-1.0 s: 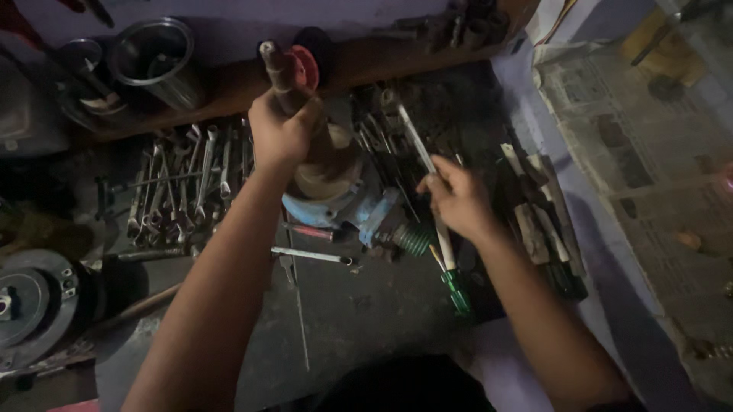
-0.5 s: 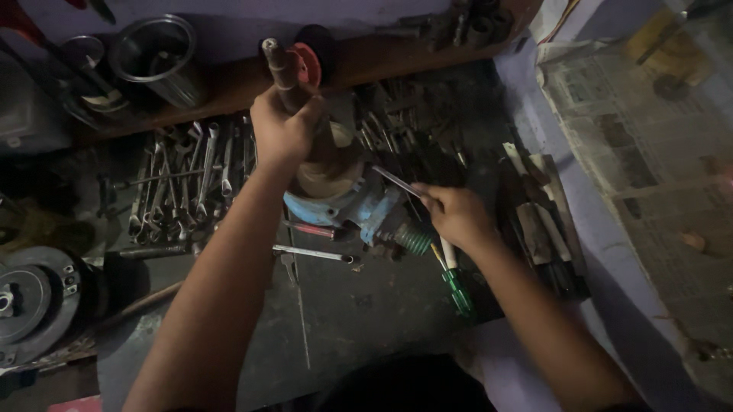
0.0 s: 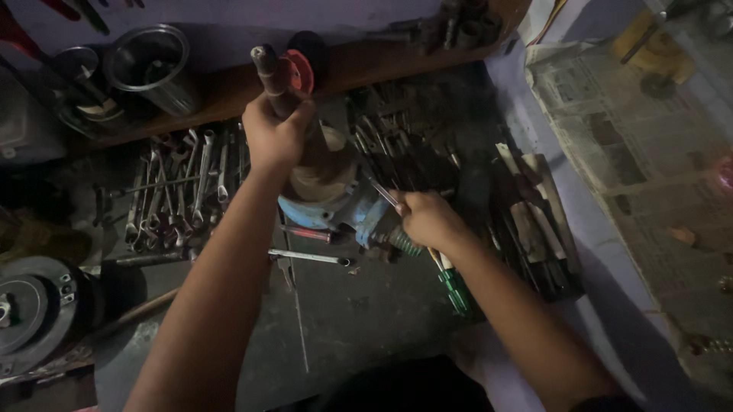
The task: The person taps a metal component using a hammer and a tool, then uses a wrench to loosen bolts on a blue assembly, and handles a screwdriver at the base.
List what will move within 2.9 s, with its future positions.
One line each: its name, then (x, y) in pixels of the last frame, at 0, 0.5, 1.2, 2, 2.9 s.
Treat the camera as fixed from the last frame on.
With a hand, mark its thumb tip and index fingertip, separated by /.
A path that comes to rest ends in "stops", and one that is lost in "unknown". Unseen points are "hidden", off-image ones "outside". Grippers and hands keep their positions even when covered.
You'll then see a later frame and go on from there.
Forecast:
silver metal wrench: (397, 205) (409, 186) (411, 166) (400, 162) (406, 138)
right hand: (402, 207)/(392, 199) (422, 191)/(411, 186) (425, 172)/(412, 162) (378, 161)/(392, 168) (381, 154)/(374, 152)

